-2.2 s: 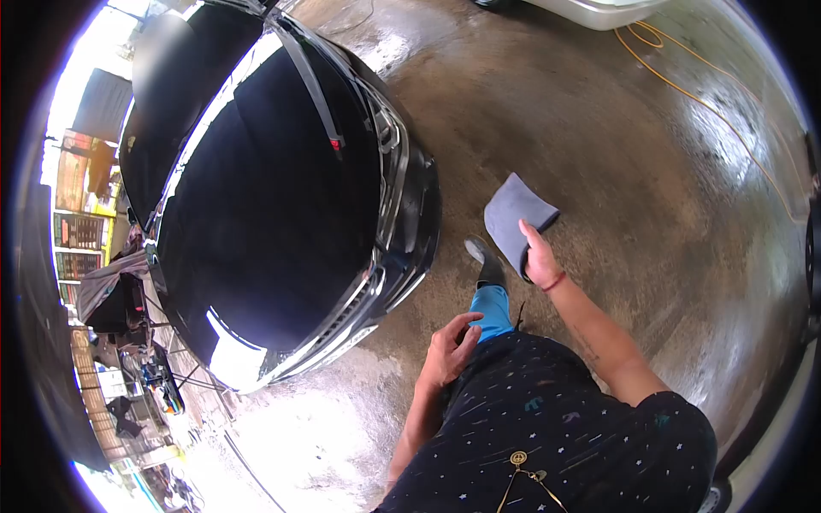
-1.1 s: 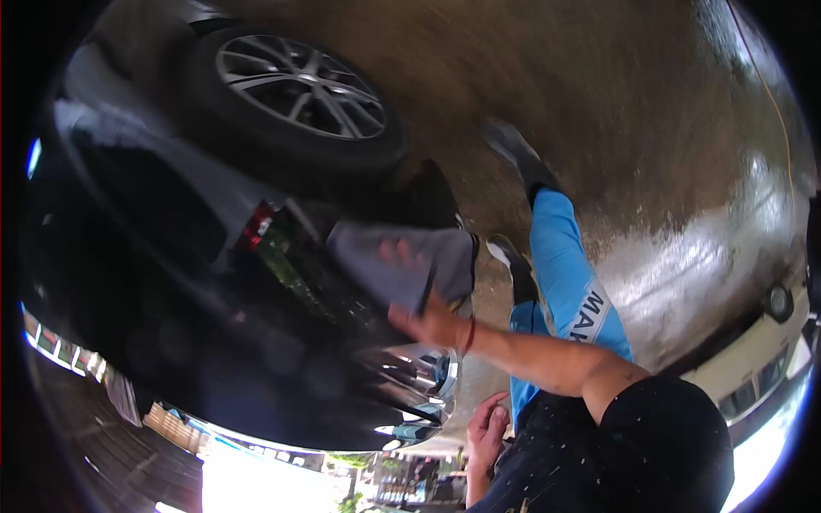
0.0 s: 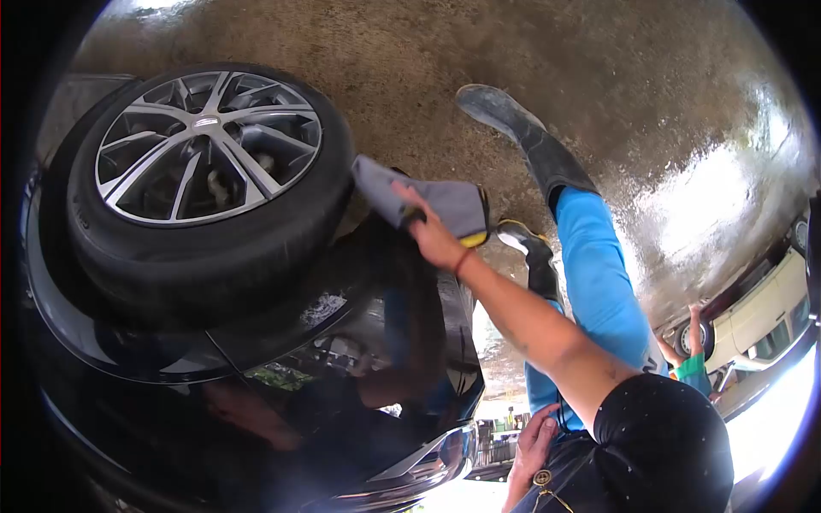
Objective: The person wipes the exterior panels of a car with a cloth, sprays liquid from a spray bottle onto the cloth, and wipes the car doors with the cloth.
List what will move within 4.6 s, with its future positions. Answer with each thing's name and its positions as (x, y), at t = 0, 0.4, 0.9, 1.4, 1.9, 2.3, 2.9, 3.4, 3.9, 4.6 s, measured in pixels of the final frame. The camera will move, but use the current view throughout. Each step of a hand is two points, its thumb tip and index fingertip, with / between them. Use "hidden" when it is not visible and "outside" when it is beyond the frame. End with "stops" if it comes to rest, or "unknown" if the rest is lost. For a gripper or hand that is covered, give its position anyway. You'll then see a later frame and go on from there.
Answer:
gray and yellow microfiber cloth: (426, 204) (320, 413) (315, 419) (204, 437) (72, 415) (131, 491) (136, 491) hidden (86, 412) hidden
left hand: (548, 416)/(553, 402) (543, 437)/(544, 425) (532, 449)/(535, 442) (530, 462)/(535, 446) (520, 493)/(530, 472) outside/(515, 503) outside outside outside outside
right hand: (405, 200)/(405, 189) (348, 475)/(271, 466) (312, 485)/(282, 434) (230, 486)/(185, 437) (115, 471)/(86, 431) outside/(139, 504) outside/(150, 512) unknown

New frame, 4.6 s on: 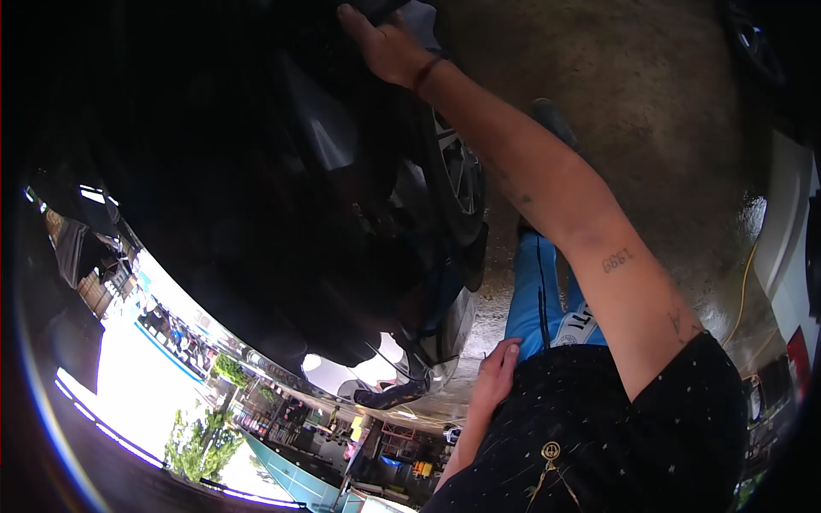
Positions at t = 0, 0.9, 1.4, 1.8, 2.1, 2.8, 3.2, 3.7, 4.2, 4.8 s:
gray and yellow microfiber cloth: (400, 15) (325, 213) (193, 170) (283, 237) outside outside outside outside outside hidden
left hand: (514, 345)/(517, 338) (487, 351)/(492, 344) (470, 340)/(478, 333) (474, 340)/(484, 334) (476, 339)/(487, 333) (509, 286)/(520, 286) (522, 214)/(527, 224) (450, 66)/(463, 79) outside unknown
right hand: (360, 59)/(345, 30) (295, 264)/(262, 215) (197, 232)/(166, 189) (291, 282)/(235, 257) (217, 71)/(210, 35) (357, 12)/outside (348, 16)/outside outside outside unknown

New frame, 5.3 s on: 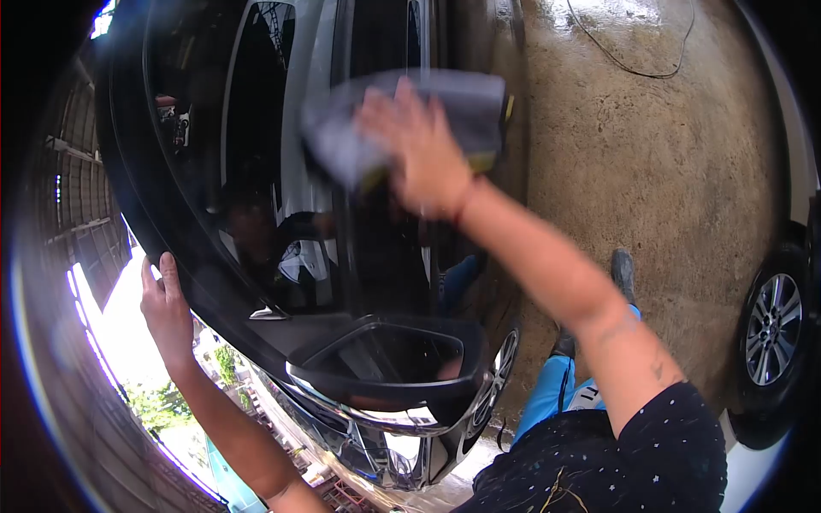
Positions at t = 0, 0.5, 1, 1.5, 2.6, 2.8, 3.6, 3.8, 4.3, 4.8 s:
gray and yellow microfiber cloth: (404, 126) (397, 52) outside (427, 130) outside hidden hidden hidden hidden hidden
left hand: (165, 250)/(150, 258) (164, 252)/(144, 256) (163, 254)/(145, 256) (165, 260)/(148, 261) (125, 171)/(100, 202) unknown
right hand: (397, 163)/(357, 117) (391, 88)/(362, 41) outside (419, 183)/(386, 137) unknown

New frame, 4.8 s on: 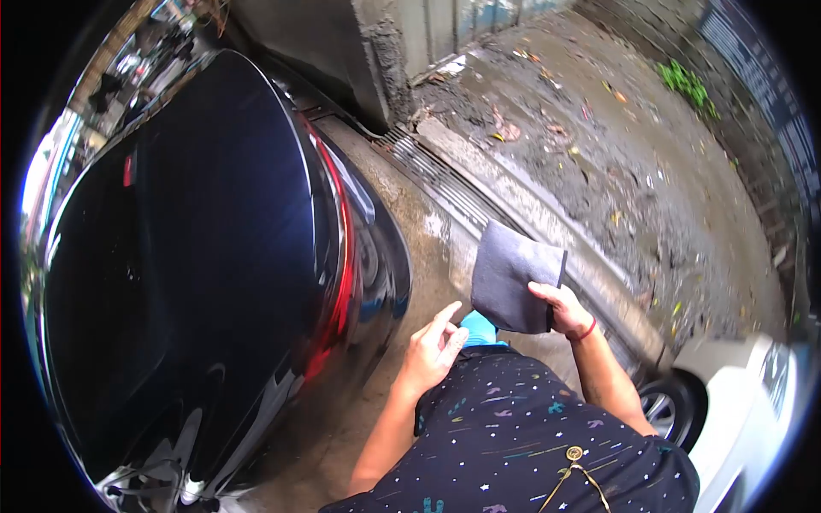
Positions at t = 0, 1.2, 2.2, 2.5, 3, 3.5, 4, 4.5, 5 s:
gray and yellow microfiber cloth: (516, 277) (273, 22) (192, 65) (171, 83) (172, 95) (180, 75) (233, 23) (271, 15) (322, 18)
pink spray bottle: hidden hidden (167, 124) (167, 124) (173, 140) (151, 126) (188, 51) (249, 29) (301, 40)
left hand: (465, 330)/(456, 302) (283, 18)/(278, 23) (193, 62)/(191, 67) (173, 78)/(172, 83) (169, 93)/(174, 94) (180, 72)/(183, 74) (231, 23)/(235, 23) (269, 14)/(272, 17) (315, 17)/(321, 22)
right hand: (531, 280)/(517, 275) (279, 10)/(279, 18) (192, 67)/(193, 73) (185, 90)/(186, 94) (168, 140)/(171, 140) (149, 121)/(147, 124) (173, 52)/(170, 58) (246, 27)/(256, 28) (307, 39)/(317, 33)

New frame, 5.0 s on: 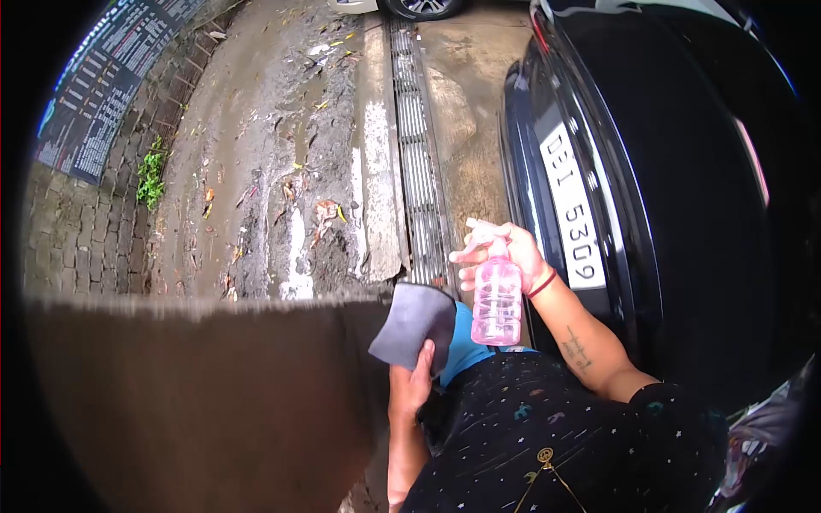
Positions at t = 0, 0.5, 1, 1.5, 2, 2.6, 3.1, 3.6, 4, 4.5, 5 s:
gray and yellow microfiber cloth: (414, 327) (342, 84) outside outside outside outside (686, 29) (730, 49) (752, 79) (754, 83) (759, 103)
pink spray bottle: (496, 291) (408, 62) outside outside outside outside outside (704, 23) (714, 39) (722, 52) (724, 59)
left hand: (427, 341)/(422, 329) (346, 83)/(344, 85) outside outside outside outside (676, 0)/(680, 2) (708, 23)/(711, 26) (716, 40)/(718, 42) (723, 53)/(724, 55) (724, 59)/(724, 59)
right hand: (498, 223)/(467, 233) (392, 54)/(370, 53) outside outside outside outside (688, 28)/(689, 33) (732, 46)/(733, 51) (749, 80)/(754, 80) (749, 83)/(752, 86) (753, 100)/(754, 101)

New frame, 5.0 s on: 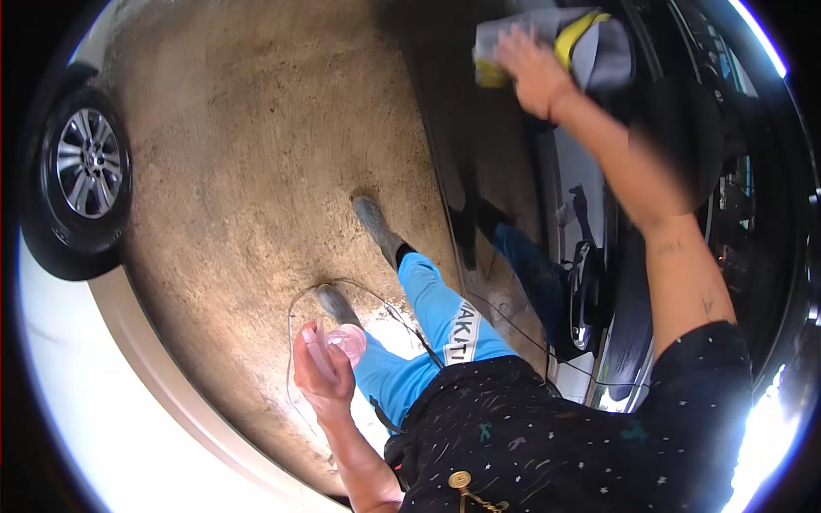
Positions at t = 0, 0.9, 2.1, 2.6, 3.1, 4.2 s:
gray and yellow microfiber cloth: (552, 51) (453, 196) (450, 145) (475, 166) (502, 124) (465, 72)
pink spray bottle: (337, 345) (341, 332) (320, 353) (338, 353) (361, 349) (308, 224)
left hand: (330, 345)/(307, 326) (329, 329)/(321, 327) (311, 352)/(298, 346) (328, 344)/(319, 334) (359, 330)/(350, 318) (310, 216)/(303, 203)
right hand: (522, 91)/(504, 61) (450, 198)/(448, 191) (453, 181)/(445, 169) (473, 164)/(468, 150) (512, 156)/(499, 137) (468, 92)/(471, 93)

